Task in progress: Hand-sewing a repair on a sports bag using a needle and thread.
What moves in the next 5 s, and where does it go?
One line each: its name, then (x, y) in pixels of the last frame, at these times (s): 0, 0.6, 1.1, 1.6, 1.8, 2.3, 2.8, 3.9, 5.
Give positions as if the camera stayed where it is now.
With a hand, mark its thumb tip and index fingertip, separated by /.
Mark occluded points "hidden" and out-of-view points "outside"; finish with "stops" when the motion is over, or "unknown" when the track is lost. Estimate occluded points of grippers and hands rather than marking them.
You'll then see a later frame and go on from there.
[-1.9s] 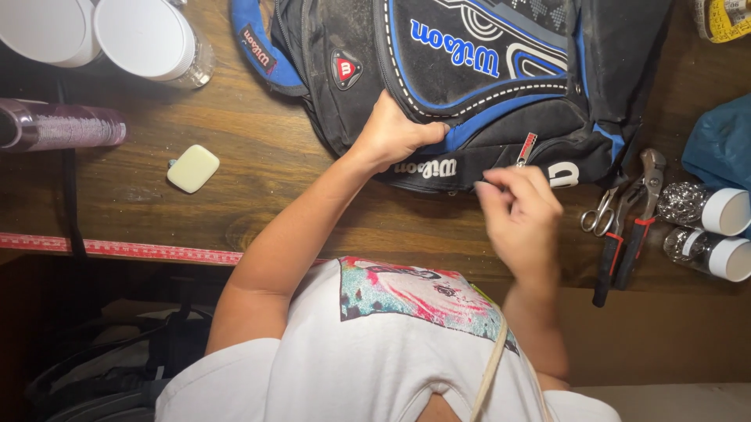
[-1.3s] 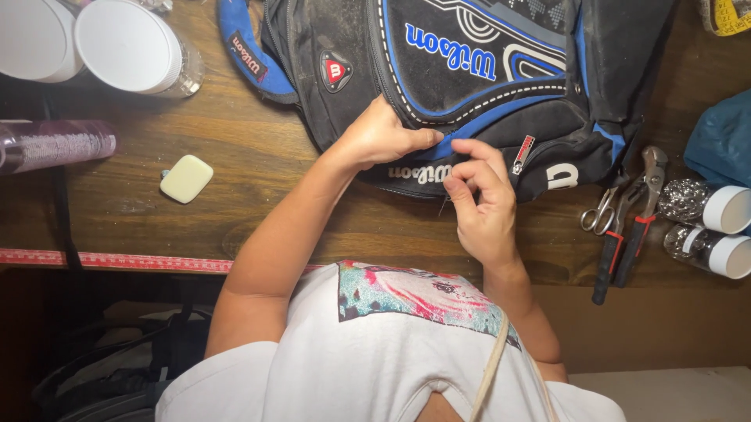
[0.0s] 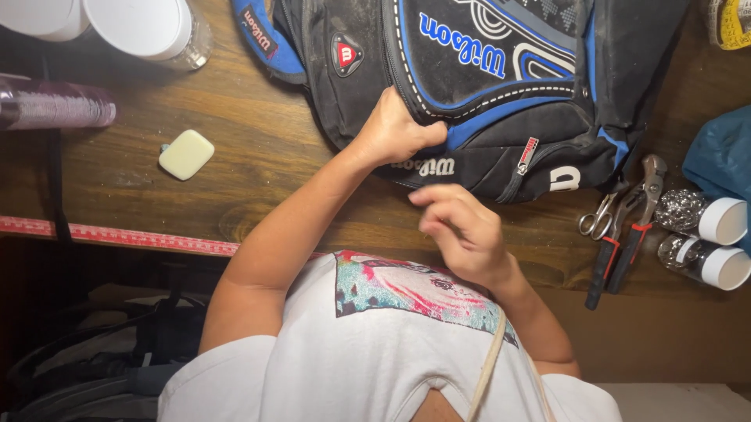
sewing needle with thread: hidden hidden (698, 312) (545, 176) (483, 122) (464, 120) stops
left hand: (440, 124)/(432, 109) (450, 124)/(441, 110) (444, 123)/(439, 115) (439, 121)/(444, 101) (437, 120)/(444, 102) (434, 119)/(443, 95) (433, 119)/(443, 94) (433, 118)/(438, 90) (441, 115)/(443, 81)
right hand: (422, 219)/(425, 223) (490, 324)/(484, 324) outside/(720, 375) (676, 151)/(688, 170) (500, 115)/(498, 120) (501, 110)/(477, 115) (503, 112)/(477, 115) (497, 123)/(473, 121) (472, 116)/(467, 118)

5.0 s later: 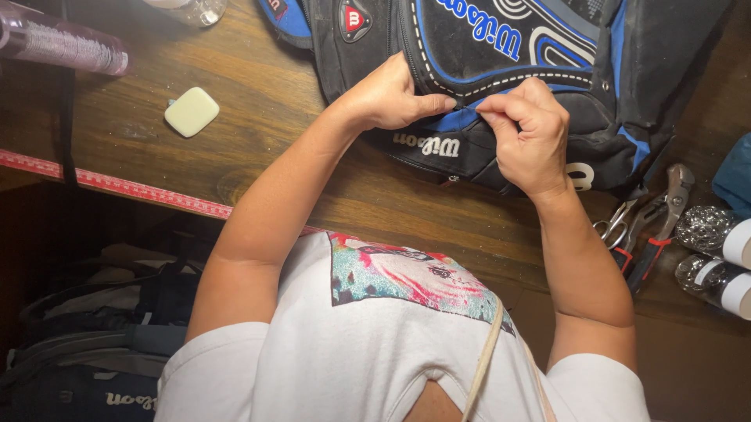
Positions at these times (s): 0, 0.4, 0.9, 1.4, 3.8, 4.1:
black and blue Wilson sports bag: (487, 57) (486, 56) (485, 56) (488, 56) (498, 42) (495, 49)
left hand: (453, 101)/(460, 66) (454, 99)/(462, 67) (460, 99)/(467, 70) (457, 103)/(463, 73) (462, 91)/(480, 71) (457, 101)/(473, 87)

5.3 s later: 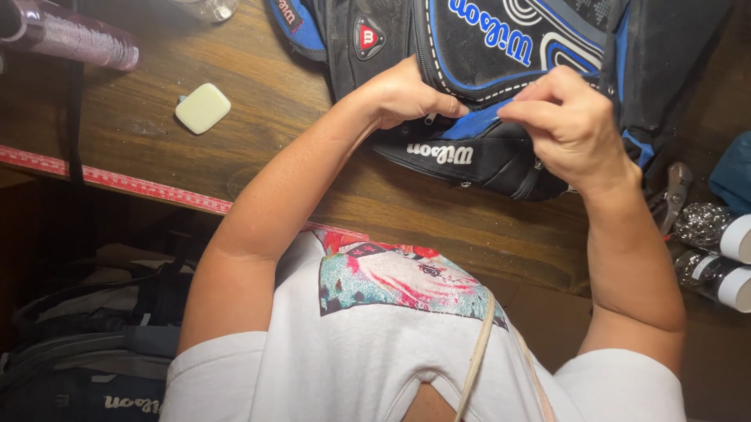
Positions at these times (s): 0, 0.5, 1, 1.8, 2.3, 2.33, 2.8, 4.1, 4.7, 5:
sewing needle with thread: (490, 122) (484, 110) (477, 106) (480, 115) (481, 113) (481, 114) (482, 115) (457, 120) (474, 232) (433, 343)
left hand: (463, 114)/(468, 89) (462, 116)/(470, 96) (464, 118)/(465, 86) (464, 125)/(473, 91) (460, 125)/(471, 88) (461, 124)/(469, 89) (462, 125)/(471, 89) (459, 117)/(468, 95) (464, 120)/(474, 75) (473, 121)/(478, 77)
right hand: (517, 104)/(505, 111) (523, 95)/(495, 104) (528, 102)/(499, 109) (496, 95)/(490, 108) (485, 106)/(491, 104) (485, 106)/(490, 104) (485, 107)/(497, 105) (468, 124)/(455, 128) (454, 261)/(449, 264) (469, 396)/(474, 400)

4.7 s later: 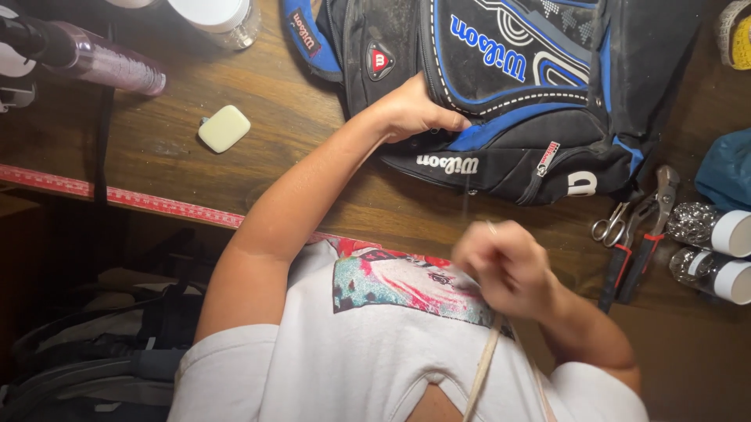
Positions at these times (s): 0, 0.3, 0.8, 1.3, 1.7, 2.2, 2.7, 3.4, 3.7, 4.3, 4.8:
sewing needle with thread: (489, 227) (461, 330) (465, 243) (467, 182) (468, 144) (481, 137) (460, 155) (494, 161) (510, 164) (523, 155) (510, 175)
left hand: (466, 128)/(474, 88) (476, 129)/(477, 89) (463, 127)/(466, 89) (458, 125)/(458, 102) (463, 130)/(459, 112) (457, 126)/(455, 113) (463, 122)/(457, 113) (465, 121)/(460, 110) (454, 117)/(434, 122) (449, 111)/(447, 115) (450, 94)/(455, 92)
right hand: (473, 255)/(467, 259) (501, 376)/(504, 382) (477, 203)/(487, 201) (429, 154)/(473, 149) (468, 156)/(465, 167) (482, 152)/(469, 157) (467, 173)/(456, 178) (485, 143)/(472, 148) (545, 157)/(533, 163) (548, 143)/(540, 147) (518, 161)/(518, 164)

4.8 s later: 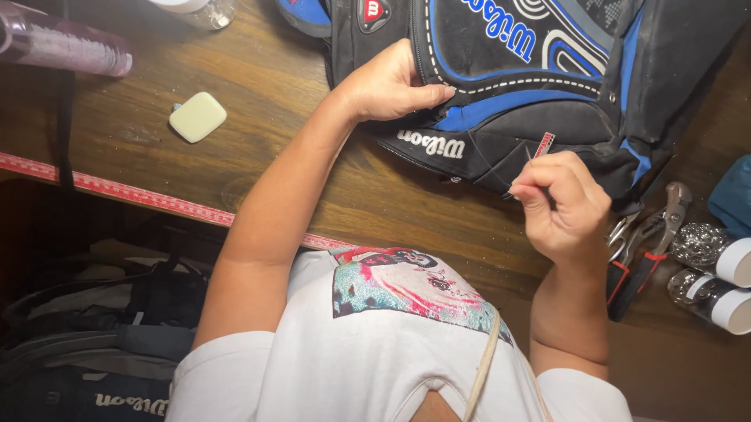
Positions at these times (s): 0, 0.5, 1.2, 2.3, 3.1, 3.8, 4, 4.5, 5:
sewing needle with thread: (509, 193) (478, 112) (473, 107) (466, 104) (471, 104) (470, 103) (495, 109) (485, 107) (472, 105)
left hand: (452, 92)/(458, 89) (449, 99)/(455, 94) (451, 99)/(453, 95) (454, 103)/(458, 98) (452, 95)/(458, 91) (460, 97)/(468, 76) (460, 99)/(471, 71) (455, 100)/(470, 67) (448, 100)/(471, 85)
right hand: (519, 179)/(519, 181) (487, 104)/(493, 109) (486, 107)/(488, 114) (484, 106)/(485, 115) (483, 97)/(482, 98) (475, 101)/(483, 99) (506, 98)/(506, 101) (513, 92)/(502, 110) (491, 94)/(496, 105)

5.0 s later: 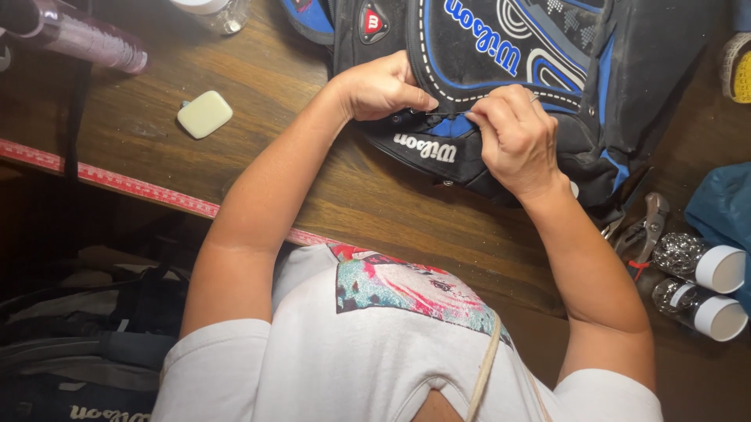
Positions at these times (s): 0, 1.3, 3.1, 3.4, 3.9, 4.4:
black and blue Wilson sports bag: (487, 69) (476, 74) (472, 71) (474, 68) (472, 70) (465, 72)
left hand: (436, 109)/(457, 95) (438, 111)/(450, 93) (427, 120)/(421, 108) (430, 120)/(443, 83) (427, 114)/(427, 116) (423, 118)/(427, 129)
right hand: (475, 103)/(479, 113) (361, 187)/(340, 189) (532, 47)/(527, 44) (189, 124)/(184, 122) (542, 50)/(541, 24) (665, 42)/(650, 39)

